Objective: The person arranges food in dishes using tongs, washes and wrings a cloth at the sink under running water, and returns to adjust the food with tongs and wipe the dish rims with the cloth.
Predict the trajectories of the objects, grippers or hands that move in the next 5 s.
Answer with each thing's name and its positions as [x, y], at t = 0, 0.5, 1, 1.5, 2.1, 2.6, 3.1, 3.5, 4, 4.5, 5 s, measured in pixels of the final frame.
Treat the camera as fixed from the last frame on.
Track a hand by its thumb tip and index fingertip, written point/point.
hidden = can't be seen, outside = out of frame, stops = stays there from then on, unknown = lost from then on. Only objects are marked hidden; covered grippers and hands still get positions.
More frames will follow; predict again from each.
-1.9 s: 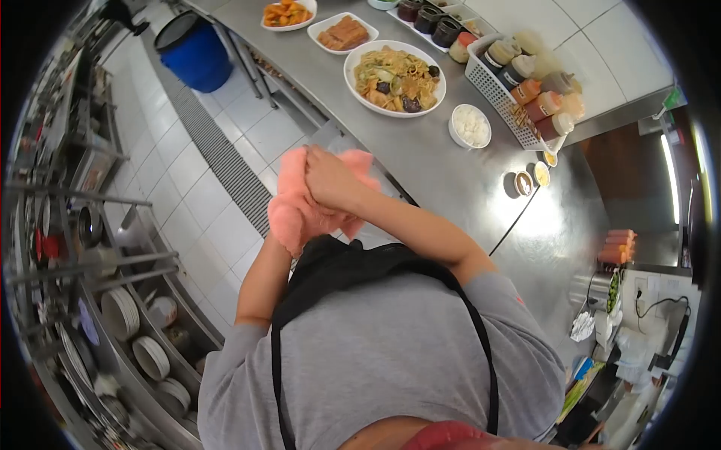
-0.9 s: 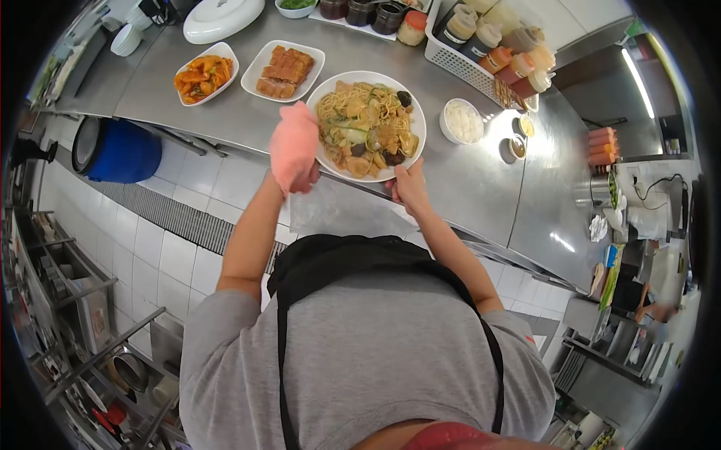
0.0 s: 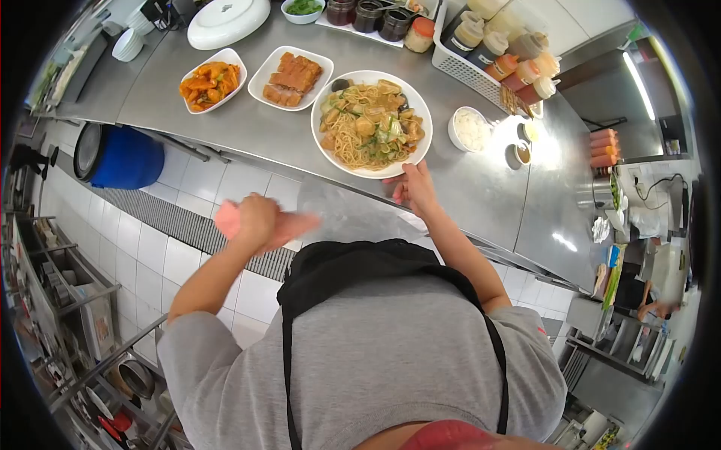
pink cloth: [270, 225] [323, 171] [319, 179] [314, 168] [317, 169] [269, 121] [277, 132] [274, 151] [281, 159] stops
round white plate of noodles: [372, 124] [371, 124] [384, 143] [393, 156] [375, 115] stops
metal tongs: hidden hidden hidden hidden outside outside outside [349, 19] [375, 144] [379, 133] [426, 117]
left hand: [273, 210]/[264, 209] [316, 149]/[311, 140] [326, 130]/[325, 136] [350, 111]/[340, 122] [313, 129]/[312, 147] [275, 120]/[269, 106] [284, 129]/[293, 121] [298, 129]/[301, 133] [310, 139]/[311, 137] stops
right hand: [406, 165]/[405, 157] [397, 167]/[403, 156] [431, 170]/[430, 150] [380, 100]/[375, 98] outside outside outside [371, 42]/[388, 38] [382, 170]/[400, 171] [390, 158]/[402, 169] [447, 144]/[456, 140]

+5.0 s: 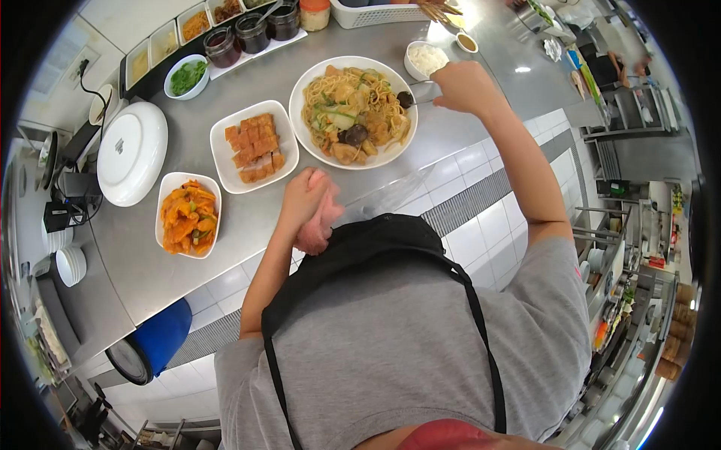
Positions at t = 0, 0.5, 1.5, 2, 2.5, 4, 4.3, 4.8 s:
metal tongs: [424, 92] [395, 94] [359, 51] [352, 52] [369, 133] [376, 71] [383, 91] [407, 120]
right hand: [444, 98]/[446, 89] [410, 106]/[413, 89] [374, 54]/[387, 40] [371, 47]/[385, 47] [386, 136]/[391, 117] [389, 71]/[401, 62] [396, 101]/[402, 84] [418, 125]/[424, 111]

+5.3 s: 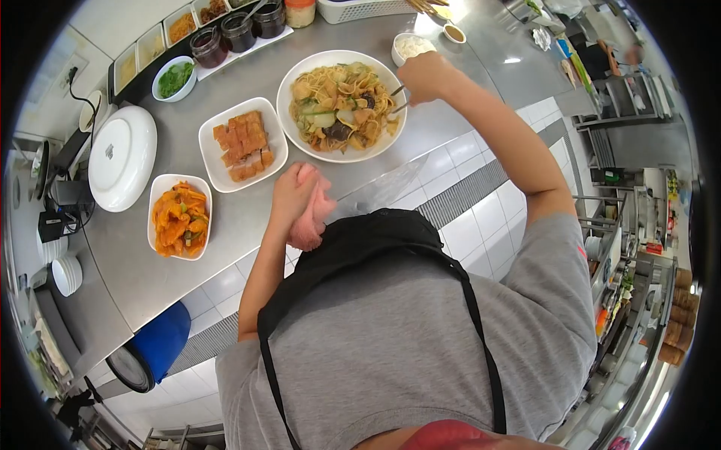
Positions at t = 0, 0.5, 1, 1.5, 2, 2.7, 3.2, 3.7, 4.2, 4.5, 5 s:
pink cloth: [313, 211] [313, 213] [312, 213] [276, 237] [240, 270] [239, 271] [294, 226] [466, 140] [424, 109] [418, 112] [422, 119]
round white plate of noodles: [341, 106] [341, 106] [341, 106] [341, 106] [341, 106] [341, 106] [341, 106] [341, 106] [339, 115] [339, 126] [338, 127]
metal tongs: [400, 99] [371, 73] [349, 49] [311, 104] [227, 273] [166, 71] hidden hidden hidden hidden hidden
left hand: [314, 173]/[310, 169] [315, 173]/[312, 169] [312, 173]/[312, 171] [256, 208]/[262, 210] [214, 266]/[213, 274] [245, 263]/[236, 260] [277, 221]/[265, 202] [369, 173]/[353, 161] [308, 160]/[292, 147] [294, 159]/[278, 150] [292, 156]/[279, 149]
right hand: [419, 98]/[416, 86] [386, 75]/[387, 59] [376, 59]/[377, 37] [321, 93]/[314, 126] [249, 274]/[236, 261] [172, 73]/[169, 61] [277, 189]/[273, 194] [486, 87]/[476, 91] [384, 47]/[365, 51] [338, 74]/[323, 75] [380, 82]/[372, 85]

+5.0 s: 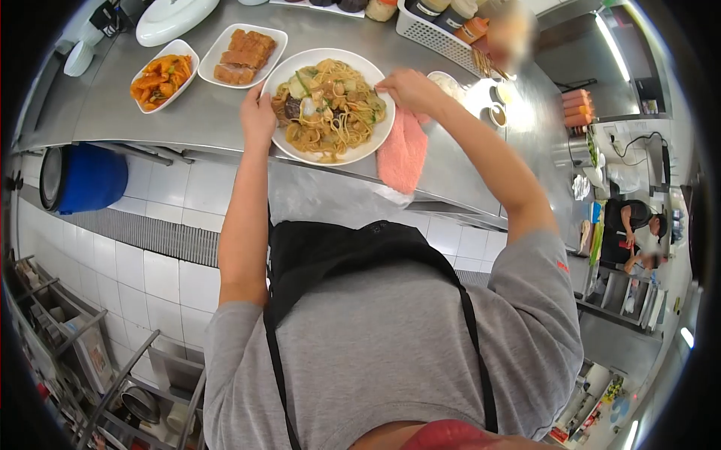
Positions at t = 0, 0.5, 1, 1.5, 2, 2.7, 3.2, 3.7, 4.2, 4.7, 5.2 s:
pink cloth: [402, 148] [388, 163] [384, 161] [382, 164] [383, 163] [385, 161] [381, 172] [375, 177] [387, 160] [384, 163] [294, 154]
round white plate of noodles: [328, 107] [329, 106] [338, 94] [339, 94] [340, 95] [341, 94] [339, 100] [341, 101] [347, 79] stops
left hand: [267, 93]/[264, 81] [268, 98]/[259, 87] [289, 120]/[276, 107] [302, 122]/[306, 117] [305, 121]/[309, 125] [293, 112]/[293, 114] [305, 129]/[304, 125] [311, 135]/[309, 127] [322, 117]/[337, 134] [323, 111]/[339, 120] [284, 143]/[299, 121]
right hand: [387, 89]/[380, 90] [383, 147]/[379, 137] [404, 117]/[398, 108] [396, 130]/[391, 119] [405, 132]/[396, 132] [389, 105]/[391, 109] [396, 131]/[394, 127] [385, 147]/[376, 143] [410, 104]/[399, 98] [390, 123]/[380, 117] [317, 139]/[304, 122]

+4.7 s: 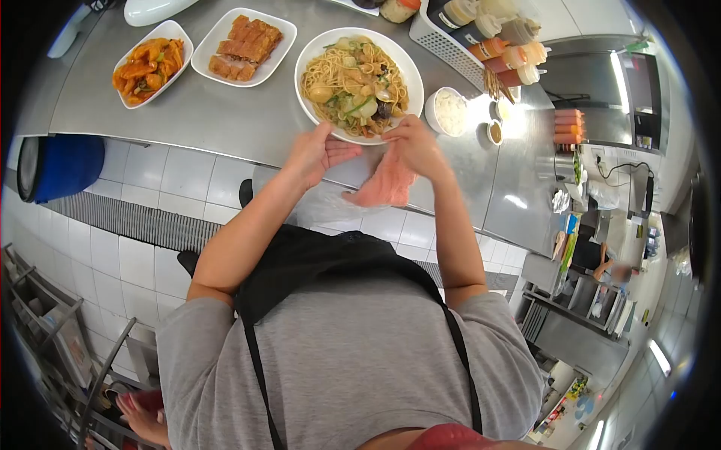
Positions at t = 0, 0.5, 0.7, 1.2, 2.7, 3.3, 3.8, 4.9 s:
pink cloth: [386, 180] [304, 174] [275, 167] [126, 171] [98, 81] stops
metal tongs: hidden hidden outside outside outside [144, 72] [149, 61] [112, 43]
left hand: [333, 123]/[347, 132] [300, 168]/[314, 142] [258, 148]/[267, 140] [90, 154]/[99, 148] [134, 110]/[131, 101] [138, 103]/[130, 90] [139, 103]/[131, 90] [122, 124]/[126, 111]
right hand: [400, 143]/[390, 134] [335, 166]/[322, 146] [277, 174]/[273, 169] [190, 136]/[188, 132] outside [147, 79]/[153, 57] [156, 69]/[160, 50] [132, 32]/[117, 29]

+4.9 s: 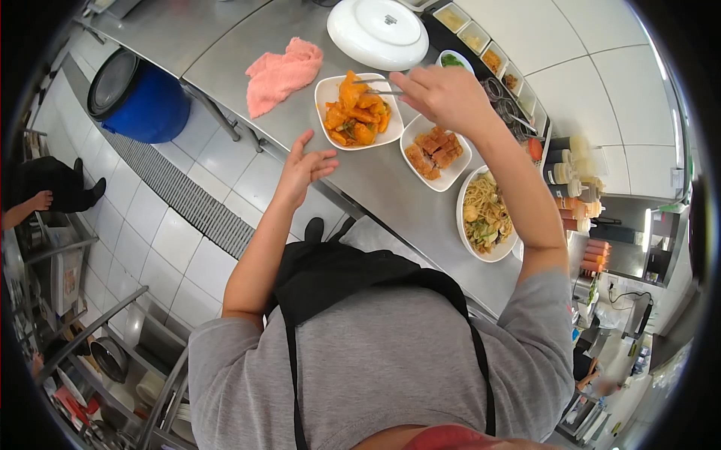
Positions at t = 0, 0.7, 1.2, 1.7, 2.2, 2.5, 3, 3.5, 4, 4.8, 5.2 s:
metal tongs: [382, 87] [401, 103] [393, 112] [396, 103] [375, 133] [381, 130] [411, 88] [429, 84] [395, 76] [394, 126] [383, 110]
left hand: [320, 153]/[311, 134] [323, 155]/[318, 137] [336, 145]/[319, 128] [345, 142]/[317, 115] [325, 147]/[317, 132] [324, 150]/[318, 135] [323, 150]/[318, 135] [324, 150]/[318, 134] [322, 150]/[319, 134] [293, 118]/[292, 109] [281, 79]/[279, 87]
right hand: [408, 98]/[397, 81] [428, 114]/[413, 92] [396, 127]/[404, 105] [399, 116]/[402, 94] [382, 150]/[390, 140] [390, 143]/[394, 127] [422, 89]/[415, 98] [435, 81]/[445, 100] [405, 87]/[407, 77] [403, 143]/[406, 127] [403, 107]/[372, 119]

